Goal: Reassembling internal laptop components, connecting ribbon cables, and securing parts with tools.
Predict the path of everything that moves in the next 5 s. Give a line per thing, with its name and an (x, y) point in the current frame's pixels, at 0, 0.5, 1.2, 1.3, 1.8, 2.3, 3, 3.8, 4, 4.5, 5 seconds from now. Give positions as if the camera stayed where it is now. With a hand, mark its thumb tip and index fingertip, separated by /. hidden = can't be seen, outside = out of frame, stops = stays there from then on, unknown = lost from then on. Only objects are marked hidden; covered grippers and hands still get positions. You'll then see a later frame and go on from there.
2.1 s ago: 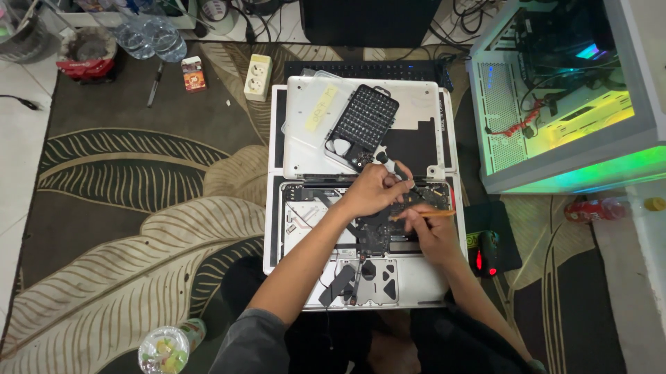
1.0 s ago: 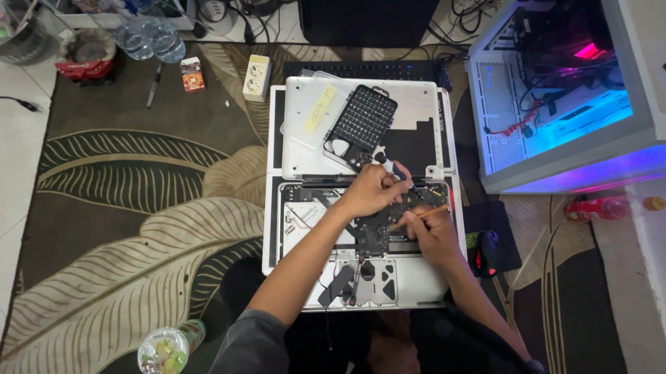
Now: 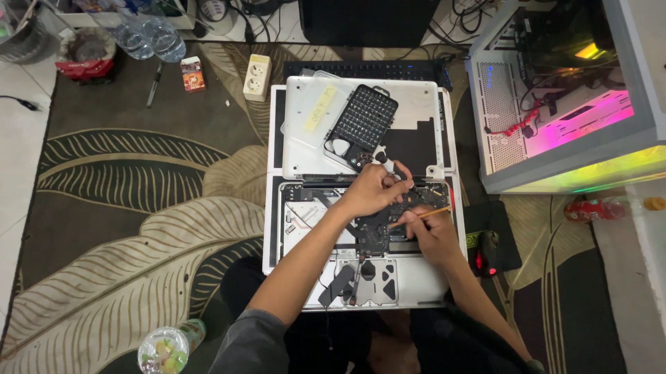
left hand: (406, 188)/(409, 183) (406, 186)/(410, 182) (407, 186)/(410, 183) (406, 185)/(410, 182) (406, 188)/(408, 187) (408, 188)/(405, 197) (407, 187)/(411, 181) stops

